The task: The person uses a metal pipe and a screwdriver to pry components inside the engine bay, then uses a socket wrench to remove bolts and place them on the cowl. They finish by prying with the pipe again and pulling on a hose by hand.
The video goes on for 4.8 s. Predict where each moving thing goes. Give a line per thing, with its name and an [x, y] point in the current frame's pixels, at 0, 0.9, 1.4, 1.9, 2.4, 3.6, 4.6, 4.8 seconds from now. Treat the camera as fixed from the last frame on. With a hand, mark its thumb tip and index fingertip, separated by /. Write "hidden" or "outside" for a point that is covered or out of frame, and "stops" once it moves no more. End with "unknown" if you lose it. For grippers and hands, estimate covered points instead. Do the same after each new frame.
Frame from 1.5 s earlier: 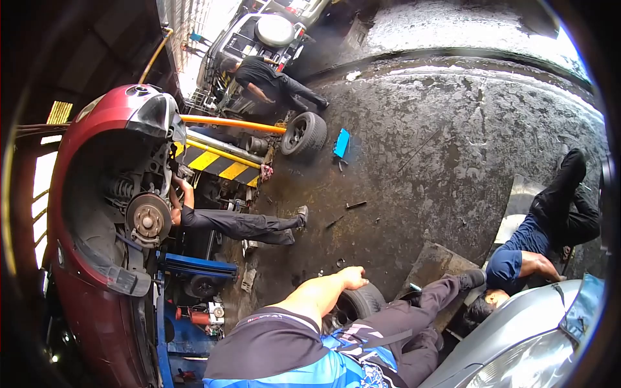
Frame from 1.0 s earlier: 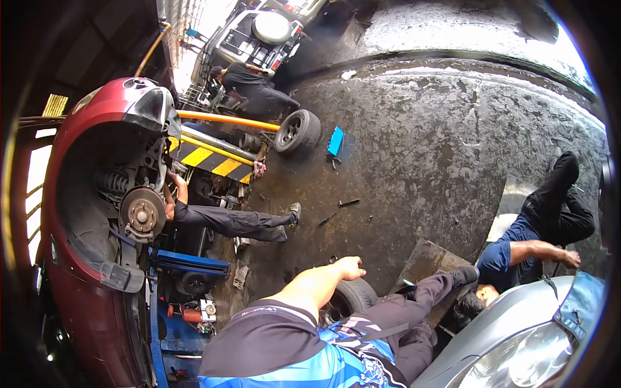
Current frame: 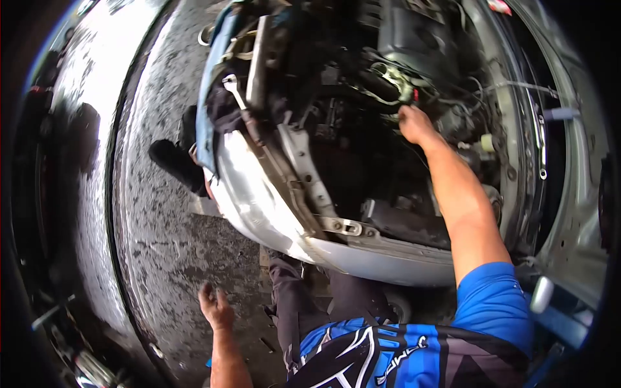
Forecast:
long metal socket extension: hidden [406, 125] [405, 120] hidden hidden [411, 126] [397, 105] [398, 108]
small metal bolt: hidden hidden hidden hidden hidden hidden [519, 186] [503, 199]
left hand: [220, 288]/[209, 280] [378, 139]/[375, 112] [406, 120]/[409, 104] [410, 125]/[410, 120] [402, 130]/[405, 126] [432, 129]/[434, 124] [418, 118]/[417, 119] [417, 117]/[417, 118]
right hand: [403, 116]/[401, 111] [408, 121]/[407, 116] [404, 125]/[399, 122] [391, 123]/[387, 119] [391, 128]/[385, 128] [420, 112]/[418, 120] [520, 190]/[526, 181] [502, 202]/[503, 194]

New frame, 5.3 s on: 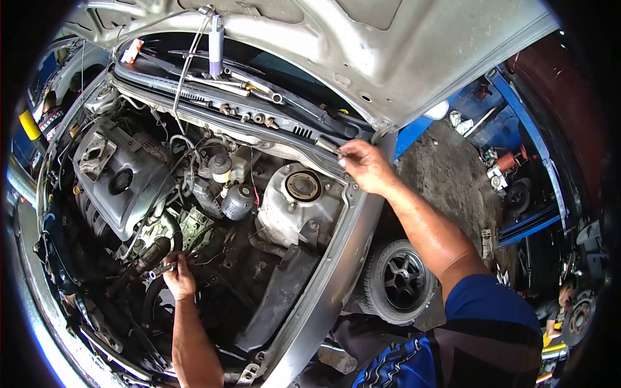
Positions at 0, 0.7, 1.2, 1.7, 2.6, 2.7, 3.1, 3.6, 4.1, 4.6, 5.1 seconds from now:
long metal socket extension: [165, 269] [169, 265] [164, 268] [165, 269] [176, 261] [177, 261] [182, 257] [185, 258] [185, 249] [195, 239] [203, 233]
small metal bolt: [342, 159] [359, 151] [367, 157] hidden hidden hidden hidden hidden hidden hidden hidden
left hand: [179, 252]/[181, 251] [178, 253]/[181, 251] [179, 254]/[181, 251] [179, 252]/[180, 250] [194, 259]/[190, 256] [190, 259]/[185, 249] [182, 255]/[176, 248] [184, 257]/[179, 251] [187, 256]/[182, 249] [196, 246]/[184, 232] [209, 263]/[200, 255]
right hand: [339, 160]/[339, 152] [358, 149]/[356, 143] [370, 152]/[367, 147] [307, 115]/[304, 112] [179, 279]/[170, 264] [172, 265]/[172, 257] [193, 220]/[196, 216] [196, 220]/[197, 218] [200, 232]/[202, 231] [210, 228]/[207, 223] [212, 227]/[210, 222]

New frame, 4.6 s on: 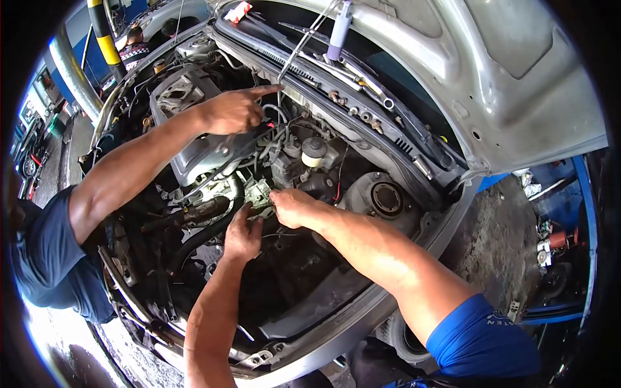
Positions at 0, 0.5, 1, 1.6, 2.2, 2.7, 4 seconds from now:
ratchet wrench with a worn red handle: hidden hidden hidden [215, 260] [266, 212] [266, 220] [266, 193]
long metal socket extension: [260, 210] [271, 208] [281, 205] [278, 205] [277, 207] [277, 202] hidden
left hand: [260, 217]/[251, 200] [269, 239]/[261, 228] [132, 314]/[123, 310] [224, 239]/[229, 236] [281, 197]/[279, 207] [280, 192]/[276, 210] [277, 191]/[270, 186]

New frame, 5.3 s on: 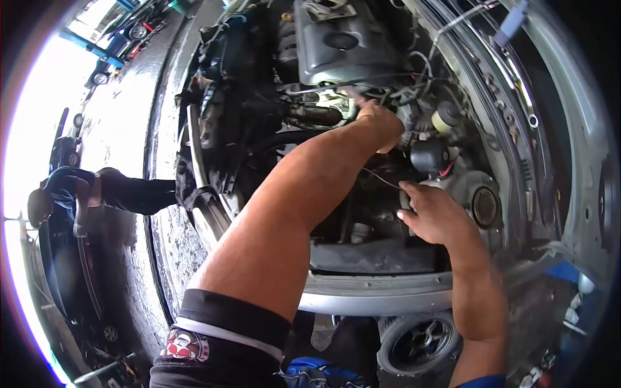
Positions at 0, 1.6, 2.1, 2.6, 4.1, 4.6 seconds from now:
ratchet wrench with a worn red handle: [363, 104] [384, 104] [370, 113] hidden hidden hidden
long metal socket extension: hidden hidden hidden [391, 128] [378, 136] [380, 135]
dipstick with an orange and yellow handle: [559, 195] [559, 195] [559, 195] hidden [553, 157] [559, 174]
left hand: [377, 142]/[389, 133] [388, 143]/[399, 139] [397, 138]/[399, 132] [403, 139]/[383, 125] [391, 141]/[374, 130] [390, 142]/[378, 126]
right hand: [403, 211]/[406, 182] [405, 211]/[411, 188] [405, 211]/[410, 182] [538, 160]/[540, 149] [556, 155]/[557, 151] [543, 180]/[558, 166]

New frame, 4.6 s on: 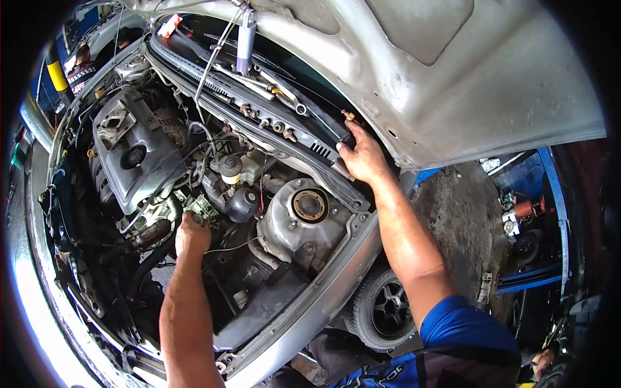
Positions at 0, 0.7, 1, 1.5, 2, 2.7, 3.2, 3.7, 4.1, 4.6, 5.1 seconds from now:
ratchet wrench with a worn red handle: hidden [225, 249] [206, 245] [172, 237] [170, 221] [203, 246] [156, 294] [123, 333] [125, 337] stops
long metal socket extension: [197, 220] [208, 203] hidden hidden hidden hidden hidden hidden hidden hidden hidden
left hand: [207, 220]/[192, 214] [220, 199]/[200, 199] [219, 212]/[206, 203] [212, 222]/[216, 208] [196, 210]/[198, 199] [201, 198]/[206, 202] [195, 203]/[192, 202] [113, 324]/[112, 324] [120, 329]/[116, 328] [125, 335]/[116, 333] [124, 333]/[116, 331]
right hand: [341, 143]/[349, 119] [337, 107]/[337, 103] [330, 107]/[335, 110] [336, 152]/[350, 133] [323, 199]/[327, 180] [210, 215]/[203, 200] [198, 214]/[189, 200] [191, 208]/[195, 201] [196, 208]/[202, 202] [200, 209]/[200, 204] [208, 206]/[207, 201]

